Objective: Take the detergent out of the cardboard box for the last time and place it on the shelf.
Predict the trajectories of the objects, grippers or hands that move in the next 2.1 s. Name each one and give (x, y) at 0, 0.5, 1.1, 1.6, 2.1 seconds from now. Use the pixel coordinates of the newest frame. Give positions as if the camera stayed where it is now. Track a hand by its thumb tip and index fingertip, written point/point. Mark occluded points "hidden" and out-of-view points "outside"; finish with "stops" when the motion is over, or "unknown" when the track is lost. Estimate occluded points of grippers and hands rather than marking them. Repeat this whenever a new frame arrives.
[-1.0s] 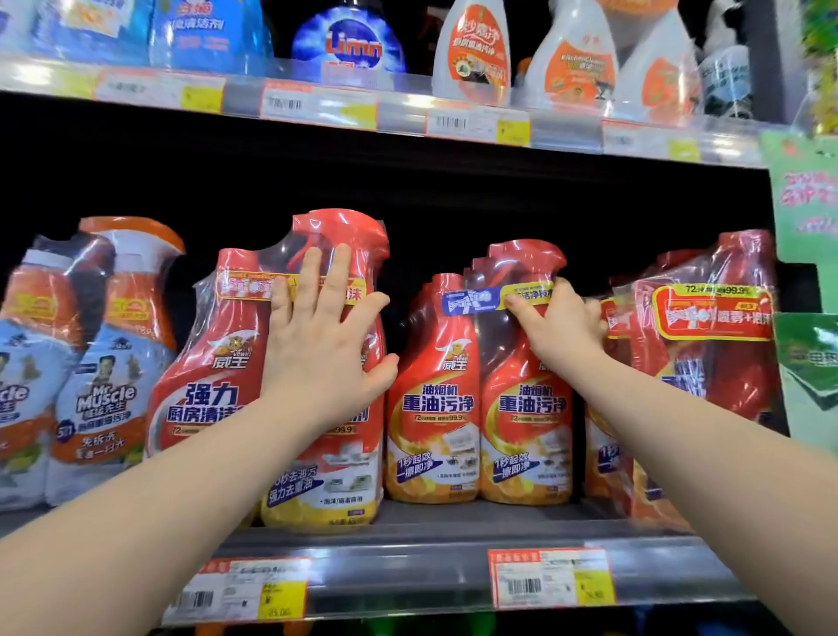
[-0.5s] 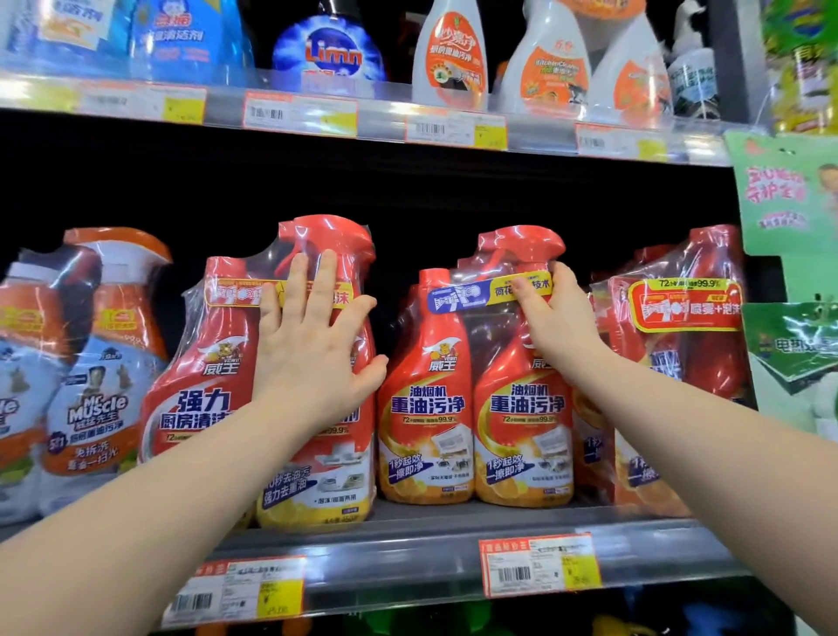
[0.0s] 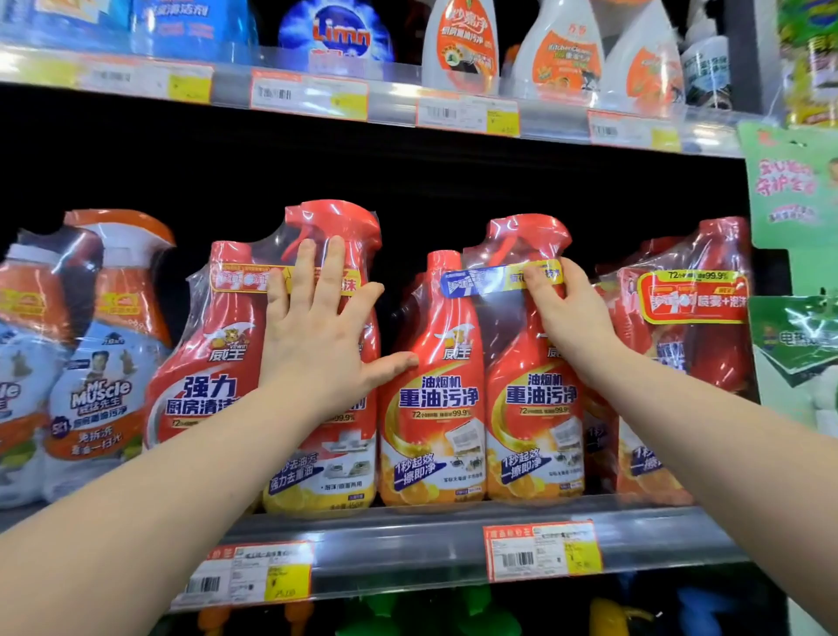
left hand: (418, 341)/(374, 267) (415, 347)/(371, 267) (371, 422)/(358, 328) (307, 477)/(317, 392) (297, 539)/(314, 433)
right hand: (527, 264)/(531, 267) (509, 291)/(537, 284) (460, 327)/(481, 264) (422, 500)/(407, 391) (379, 563)/(395, 472)

